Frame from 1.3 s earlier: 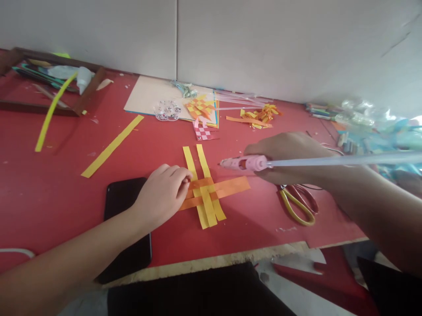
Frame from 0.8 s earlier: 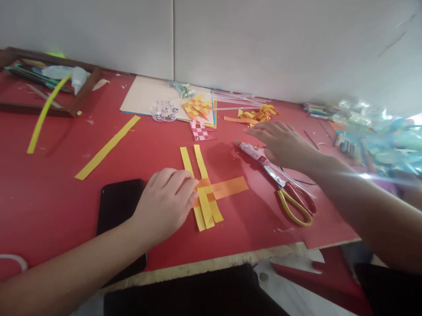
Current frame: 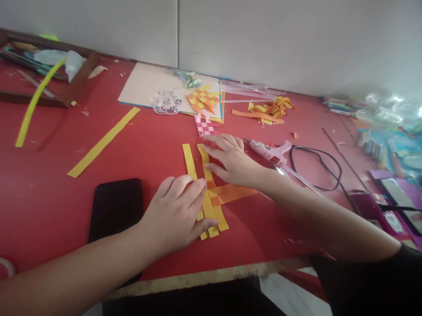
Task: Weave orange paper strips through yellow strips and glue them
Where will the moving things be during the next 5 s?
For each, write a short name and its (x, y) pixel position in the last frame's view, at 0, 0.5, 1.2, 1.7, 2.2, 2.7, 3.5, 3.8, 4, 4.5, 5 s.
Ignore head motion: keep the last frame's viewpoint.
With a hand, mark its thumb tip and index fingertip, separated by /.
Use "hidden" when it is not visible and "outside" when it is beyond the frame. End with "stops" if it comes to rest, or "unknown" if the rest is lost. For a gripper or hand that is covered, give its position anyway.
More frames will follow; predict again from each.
left hand: (217, 218)/(205, 189) (219, 222)/(206, 188) (221, 225)/(204, 188) (221, 226)/(204, 187) (223, 234)/(205, 185) (225, 248)/(204, 187) (225, 245)/(205, 186) (189, 188)/(192, 182) (183, 182)/(183, 183) (183, 187)/(179, 189) (184, 187)/(179, 189)
right hand: (207, 164)/(199, 151) (214, 173)/(211, 139) (220, 190)/(208, 188) (220, 198)/(207, 192) (216, 225)/(209, 197) (226, 212)/(214, 191) (230, 202)/(217, 192) (230, 201)/(214, 189) (235, 201)/(217, 189) (197, 168)/(194, 161) (198, 173)/(188, 165)

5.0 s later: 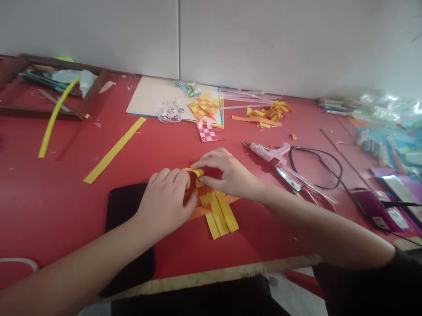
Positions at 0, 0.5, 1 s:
yellow paper strip: (200, 182) (202, 191) (202, 196)
right hand: (202, 177)/(193, 169) (207, 192)/(205, 193) (216, 202)/(200, 198)

